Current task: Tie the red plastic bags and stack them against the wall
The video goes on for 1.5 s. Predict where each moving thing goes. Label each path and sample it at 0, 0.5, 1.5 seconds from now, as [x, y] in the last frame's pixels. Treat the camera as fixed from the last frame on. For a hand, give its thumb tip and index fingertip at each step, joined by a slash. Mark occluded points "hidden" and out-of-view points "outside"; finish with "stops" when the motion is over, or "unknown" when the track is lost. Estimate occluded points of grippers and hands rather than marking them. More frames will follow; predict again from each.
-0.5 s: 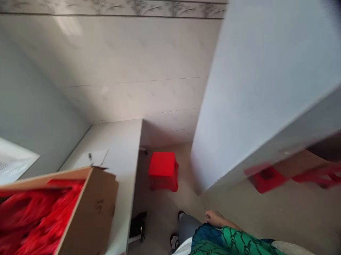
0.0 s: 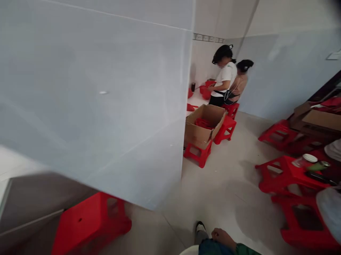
right hand: [210, 235]/[211, 235] [223, 152]/[220, 153] [207, 124]/[206, 124]

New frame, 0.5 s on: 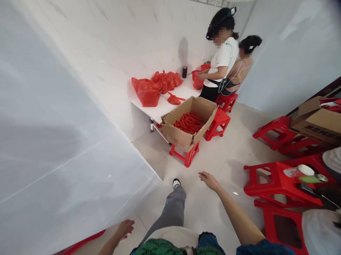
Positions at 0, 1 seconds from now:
left hand: [140, 213]/[135, 225] [189, 128]/[181, 131]
right hand: [201, 176]/[198, 175] [193, 126]/[193, 126]

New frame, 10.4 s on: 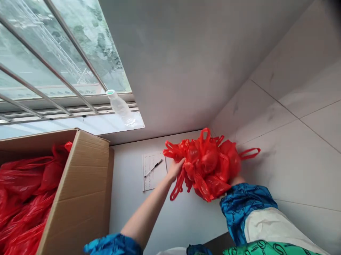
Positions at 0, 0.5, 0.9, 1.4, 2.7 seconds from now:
bunch of red plastic bags: [208, 165] [196, 147] [198, 144] [196, 152] [196, 152]
left hand: [186, 157]/[185, 153] [183, 146]/[174, 138] [178, 150]/[176, 145] [71, 158]/[70, 163] [88, 168]/[85, 160]

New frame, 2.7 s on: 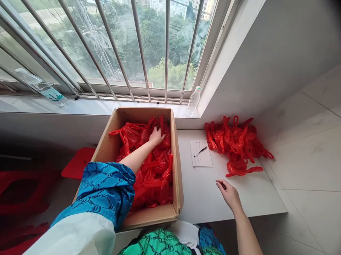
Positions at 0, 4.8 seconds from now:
red plastic bag with small packets: [237, 168] [226, 172]
left hand: [166, 132]/[162, 126] [256, 240]/[257, 239]
right hand: [218, 183]/[217, 183] [233, 168]/[228, 166]

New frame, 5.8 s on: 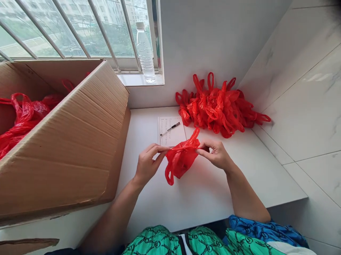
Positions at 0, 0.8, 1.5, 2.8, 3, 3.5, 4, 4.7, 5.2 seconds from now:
red plastic bag with small packets: [181, 157] [179, 157] [183, 154] [177, 164] [180, 164] [178, 159] [175, 162] [173, 159] [176, 161]
left hand: [166, 152]/[170, 151] [162, 150]/[161, 151] [163, 158]/[161, 143] [171, 178]/[163, 163] [171, 182]/[171, 157] [168, 171]/[172, 156] [165, 176]/[166, 171] [167, 161]/[168, 153] [170, 164]/[168, 163]
right hand: [197, 150]/[202, 156] [204, 141]/[205, 147] [217, 141]/[219, 130] unknown

